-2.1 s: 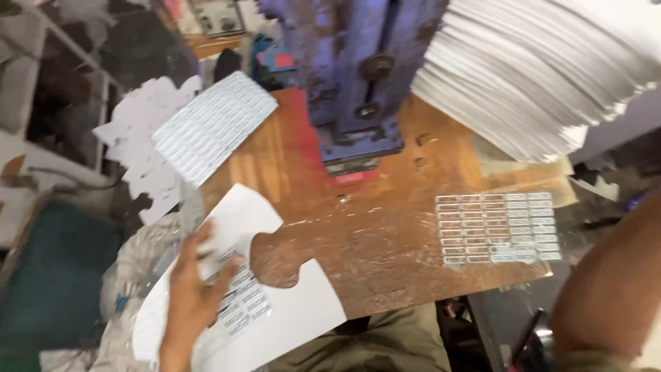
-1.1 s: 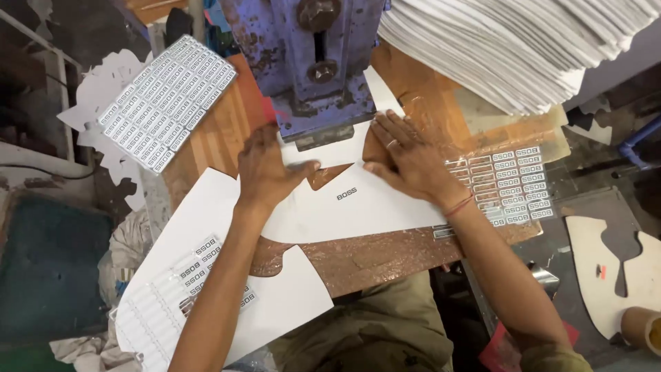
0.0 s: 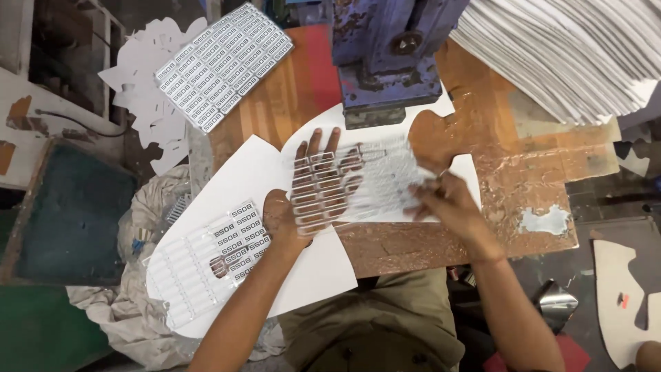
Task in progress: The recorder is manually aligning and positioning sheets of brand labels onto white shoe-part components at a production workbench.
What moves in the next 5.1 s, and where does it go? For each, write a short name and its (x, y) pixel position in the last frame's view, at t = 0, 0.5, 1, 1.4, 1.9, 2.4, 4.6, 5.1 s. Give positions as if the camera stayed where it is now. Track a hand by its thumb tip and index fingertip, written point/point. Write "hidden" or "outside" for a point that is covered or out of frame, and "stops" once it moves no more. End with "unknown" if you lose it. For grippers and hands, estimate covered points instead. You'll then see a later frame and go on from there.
white shoe upper piece: (238, 253) (238, 253) (238, 253) (238, 253) (238, 253) (231, 265) hidden hidden
white shoe upper piece: (377, 170) (377, 170) (377, 170) (377, 170) (377, 170) (377, 170) (290, 230) (254, 251)
clear BOSS label sheet: (214, 265) (214, 265) (214, 265) (214, 265) (214, 265) (209, 277) (562, 217) (562, 217)
clear BOSS label sheet: (362, 184) (356, 111) (356, 113) (359, 113) (359, 110) (361, 106) (257, 172) (211, 208)
left hand: (355, 179)/(357, 147) (358, 179)/(342, 141) (360, 180)/(340, 140) (360, 180)/(342, 140) (360, 179)/(342, 140) (202, 222)/(173, 205) (236, 211)/(188, 183) (289, 203)/(249, 153)
right hand: (414, 186)/(413, 161) (417, 112)/(417, 103) (419, 114)/(418, 101) (420, 115)/(417, 102) (422, 116)/(418, 101) (461, 186)/(463, 172) outside unknown

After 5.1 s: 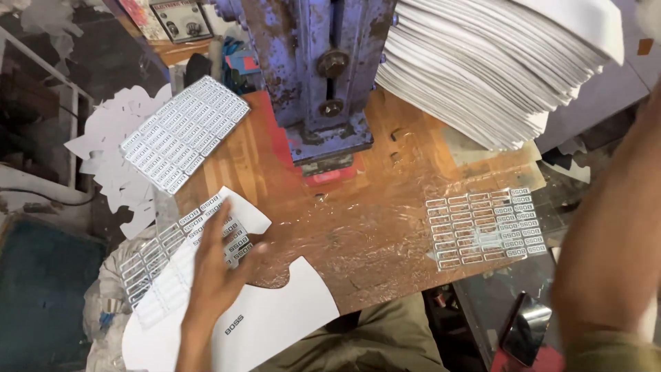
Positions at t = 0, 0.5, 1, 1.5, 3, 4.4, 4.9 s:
white shoe upper piece: (227, 295) (233, 301) (233, 301) (233, 301) (233, 301) (329, 264) (332, 263)
white shoe upper piece: hidden (346, 263) (351, 213) (350, 215) (370, 197) stops
clear BOSS label sheet: (485, 228) (485, 228) (485, 228) (533, 245) (310, 193) (275, 195) (275, 195)
clear BOSS label sheet: (184, 256) (198, 255) (198, 255) (198, 255) (198, 255) (297, 236) (337, 367)
left hand: (260, 244)/(220, 200) (340, 254)/(307, 205) (327, 195)/(294, 161) (328, 222)/(313, 191) (321, 228)/(309, 198) (296, 242)/(288, 229) (302, 234)/(298, 230)

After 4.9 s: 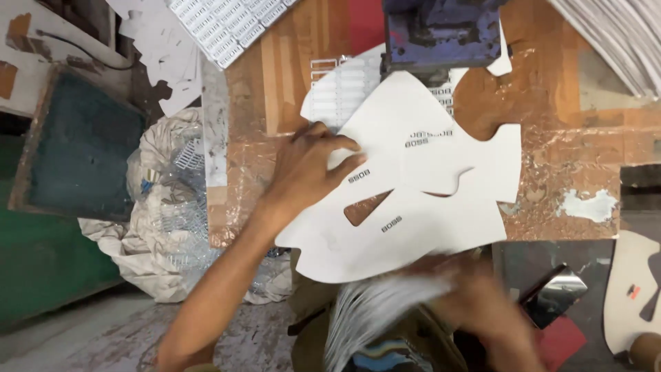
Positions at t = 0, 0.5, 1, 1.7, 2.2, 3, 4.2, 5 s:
white shoe upper piece: (384, 196) (101, 117) hidden hidden hidden hidden hidden hidden
white shoe upper piece: (449, 124) (449, 124) (347, 134) (251, 213) stops
white shoe upper piece: hidden hidden hidden (404, 199) (411, 144) (409, 146) (407, 135) (407, 135)
clear BOSS label sheet: (362, 93) (362, 93) (335, 107) (219, 215) stops
clear BOSS label sheet: (377, 310) (555, 157) (589, 189) (589, 189) (589, 189) (610, 225) (379, 127) (374, 129)
left hand: (357, 156)/(350, 150) (156, 184)/(153, 181) (338, 113)/(314, 66) (339, 139)/(349, 119) (388, 114)/(361, 51) (388, 163)/(388, 118) (384, 162)/(369, 105) (383, 169)/(363, 104)
right hand: (435, 283)/(419, 271) (594, 179)/(594, 180) unknown

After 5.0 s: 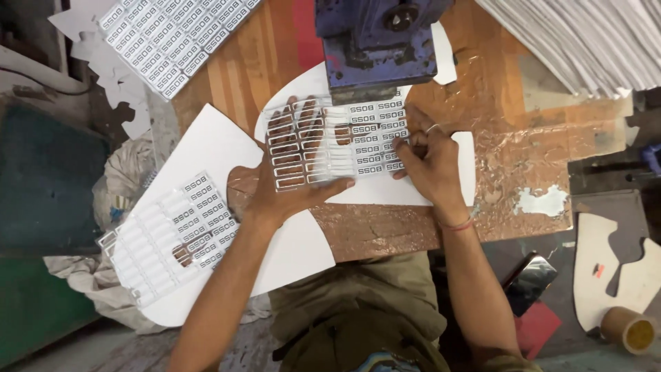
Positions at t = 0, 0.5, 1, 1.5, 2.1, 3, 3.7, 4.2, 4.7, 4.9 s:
white shoe upper piece: (212, 236) (212, 236) (212, 236) (212, 236) (287, 248) (341, 221) (52, 208) hidden hidden hidden
white shoe upper piece: (364, 145) (364, 145) (364, 145) (364, 145) (364, 145) (364, 145) (364, 145) (350, 107) (223, 233) (228, 238)
clear BOSS label sheet: (174, 243) (174, 243) (174, 243) (174, 243) (276, 276) (298, 250) (471, 186) (553, 202) stops
clear BOSS label sheet: (339, 139) (338, 138) (338, 139) (339, 140) (334, 141) (334, 141) (334, 141) (310, 107) (200, 257) (206, 259)
left hand: (350, 180)/(322, 116) (353, 192)/(323, 117) (352, 192)/(322, 119) (339, 190)/(317, 126) (268, 253)/(264, 223) (312, 184)/(310, 184) (51, 259)/(40, 249) (332, 105)/(306, 60) (236, 233)/(196, 191) (256, 147)/(284, 120)
right hand: (396, 142)/(408, 106) (397, 141)/(408, 104) (397, 142)/(408, 106) (399, 147)/(410, 111) (356, 271)/(359, 230) (346, 207)/(344, 196) (532, 172)/(543, 160) unknown

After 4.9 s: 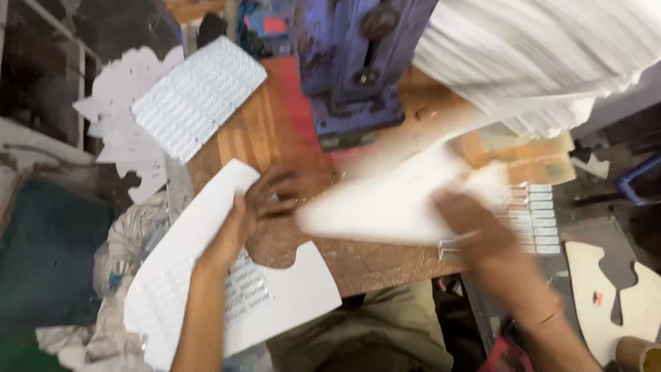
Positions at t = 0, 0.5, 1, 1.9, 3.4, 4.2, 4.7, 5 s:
white shoe upper piece: (217, 279) (217, 279) (217, 279) (217, 279) (217, 279) (327, 244) (329, 249) (72, 294)
white shoe upper piece: (403, 191) (370, 199) (367, 190) (333, 187) stops
clear BOSS label sheet: (501, 220) (501, 220) (501, 220) (319, 171) (319, 166) (290, 163) stops
clear BOSS label sheet: (207, 305) (207, 305) (207, 305) (207, 305) (207, 305) (305, 265) (326, 284) (444, 218)
left hand: (246, 198)/(269, 176) (334, 192)/(293, 150) (332, 186)/(302, 152) (336, 217)/(305, 176) (318, 199)/(299, 168) (305, 216)/(283, 204) (299, 225)/(279, 209) (57, 330)/(52, 327)
right hand: (483, 237)/(462, 209) (379, 191)/(388, 148) (475, 216)/(500, 192) (363, 177)/(369, 149) (365, 173)/(370, 161) (335, 237)/(343, 216) (392, 287)/(390, 277) (499, 198)/(504, 186)

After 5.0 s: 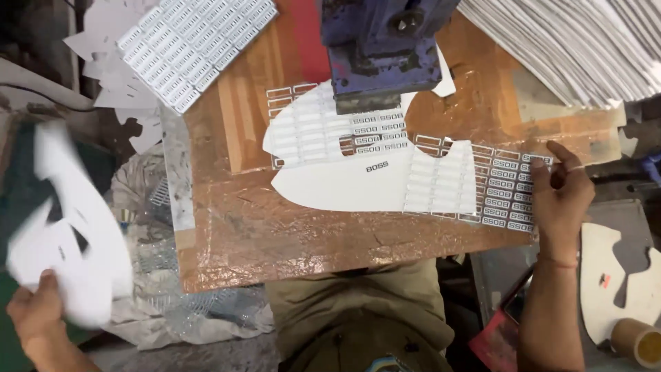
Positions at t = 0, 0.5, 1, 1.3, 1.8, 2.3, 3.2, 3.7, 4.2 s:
white shoe upper piece: (367, 153) (361, 127) (220, 226) stops
white shoe upper piece: hidden hidden hidden (372, 202) (376, 147) (380, 148) (372, 145) stops
clear BOSS label sheet: (338, 122) (316, 101) (177, 231) (181, 226) stops
clear BOSS label sheet: (477, 183) (532, 187) (532, 187) (532, 187) (532, 187) (530, 190) (339, 133) stops
left hand: (61, 266)/(56, 263) (330, 116)/(305, 74) (230, 229)/(194, 191) (302, 146)/(302, 124) (351, 126)/(322, 74) (351, 154)/(327, 111) (344, 167)/(322, 119) (333, 155)/(321, 117) (337, 158)/(321, 119)

